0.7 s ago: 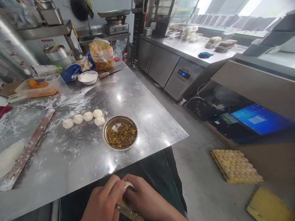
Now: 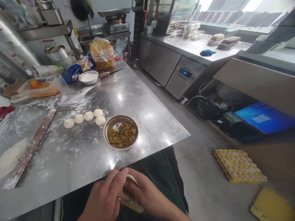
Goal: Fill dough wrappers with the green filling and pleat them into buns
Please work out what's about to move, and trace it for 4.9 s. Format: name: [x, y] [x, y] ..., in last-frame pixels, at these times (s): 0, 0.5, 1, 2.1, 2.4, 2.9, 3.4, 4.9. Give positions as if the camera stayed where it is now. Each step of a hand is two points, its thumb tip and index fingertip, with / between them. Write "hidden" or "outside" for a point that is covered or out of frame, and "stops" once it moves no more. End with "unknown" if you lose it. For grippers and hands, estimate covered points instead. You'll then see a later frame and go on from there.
white dough wrapper pleated into a bun: [130, 183] [130, 185] [131, 182] [130, 179] [130, 178] [128, 177] [129, 175] [120, 170]
flat metal filling spatula: [129, 203] [134, 209] [127, 198] [134, 199] [130, 191] [131, 196] [130, 195] [126, 190]
left hand: [118, 188]/[127, 176] [119, 190]/[129, 180] [119, 182]/[126, 173] [117, 188]/[131, 173] [118, 179]/[126, 167] [117, 181]/[127, 171] [118, 180]/[126, 169] [118, 173]/[121, 170]
right hand: [124, 180]/[121, 183] [127, 186]/[125, 190] [129, 179]/[121, 176] [125, 185]/[124, 187] [129, 174]/[121, 170] [129, 176]/[120, 171] [128, 173]/[120, 168] [134, 196]/[129, 168]

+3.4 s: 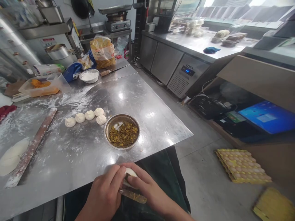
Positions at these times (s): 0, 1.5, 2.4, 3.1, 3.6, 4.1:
white dough wrapper pleated into a bun: [130, 176] [122, 170] [128, 174] [129, 175] [128, 174] [126, 174]
flat metal filling spatula: [132, 195] [127, 190] [130, 197] [133, 198] [134, 201] [131, 197]
left hand: [119, 180]/[127, 169] [119, 173]/[123, 170] [116, 181]/[124, 168] [119, 181]/[128, 168] stops
right hand: [129, 173]/[121, 168] [136, 197]/[130, 168] [128, 169]/[120, 168] [125, 176]/[120, 174] [126, 173]/[118, 170] [126, 175]/[118, 171]

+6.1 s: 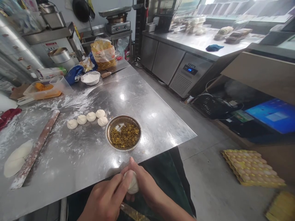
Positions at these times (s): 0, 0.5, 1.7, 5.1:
white dough wrapper pleated into a bun: [132, 183] [132, 183] [131, 183] [95, 123]
round white dough wrapper: [14, 165] [14, 165] [14, 165] [143, 166]
flat metal filling spatula: [132, 213] [126, 215] [119, 215] hidden
left hand: [117, 191]/[130, 177] [118, 189]/[128, 178] [121, 194]/[130, 185] [98, 135]/[106, 129]
right hand: [130, 158]/[122, 178] [128, 158]/[122, 177] [128, 159]/[121, 180] [143, 161]/[133, 161]

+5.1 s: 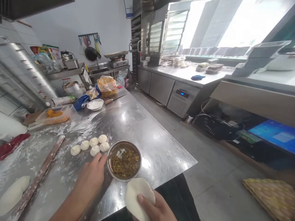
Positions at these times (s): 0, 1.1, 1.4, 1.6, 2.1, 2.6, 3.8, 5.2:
round white dough wrapper: [140, 198] [145, 187] [155, 175] [158, 166] [139, 156] [144, 164] [157, 174] [139, 162]
flat metal filling spatula: hidden [116, 163] [115, 164] [116, 162] [131, 156] hidden [118, 169] hidden
left hand: [99, 163]/[106, 157] [114, 164]/[116, 166] [115, 164]/[117, 165] [115, 162]/[117, 162] [117, 164]/[128, 155] unknown
right hand: [140, 193]/[132, 194] [148, 180]/[138, 173] [166, 159]/[148, 156] [160, 156]/[153, 150] [145, 146]/[138, 144] [152, 149]/[142, 147] [155, 164]/[151, 161] [148, 149]/[137, 147]

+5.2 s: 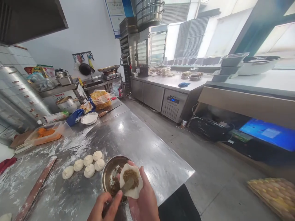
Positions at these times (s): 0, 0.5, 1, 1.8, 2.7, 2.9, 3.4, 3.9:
round white dough wrapper: [131, 180] [132, 183] [155, 186] [150, 188] [154, 194] [154, 193] [150, 190] [153, 191]
flat metal filling spatula: hidden hidden [109, 188] [113, 184] [119, 187] [119, 187] [118, 185] [121, 188]
right hand: [141, 164]/[130, 162] [140, 165]/[129, 164] [157, 172]/[150, 168] [151, 173]/[149, 171] [154, 180]/[150, 175] [155, 178]/[152, 174] [151, 176]/[149, 174] [154, 176]/[152, 176]

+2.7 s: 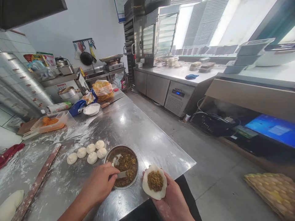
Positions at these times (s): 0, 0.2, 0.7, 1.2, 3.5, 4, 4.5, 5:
round white dough wrapper: [155, 182] [156, 181] [152, 179] [154, 180] [132, 181] [135, 194] outside outside
flat metal filling spatula: [120, 175] [121, 175] [120, 173] [122, 176] hidden hidden outside outside
right hand: [156, 170]/[152, 165] [157, 168]/[154, 164] [153, 167]/[151, 164] [156, 166]/[154, 166] [140, 164]/[131, 164] [143, 172]/[131, 172] unknown

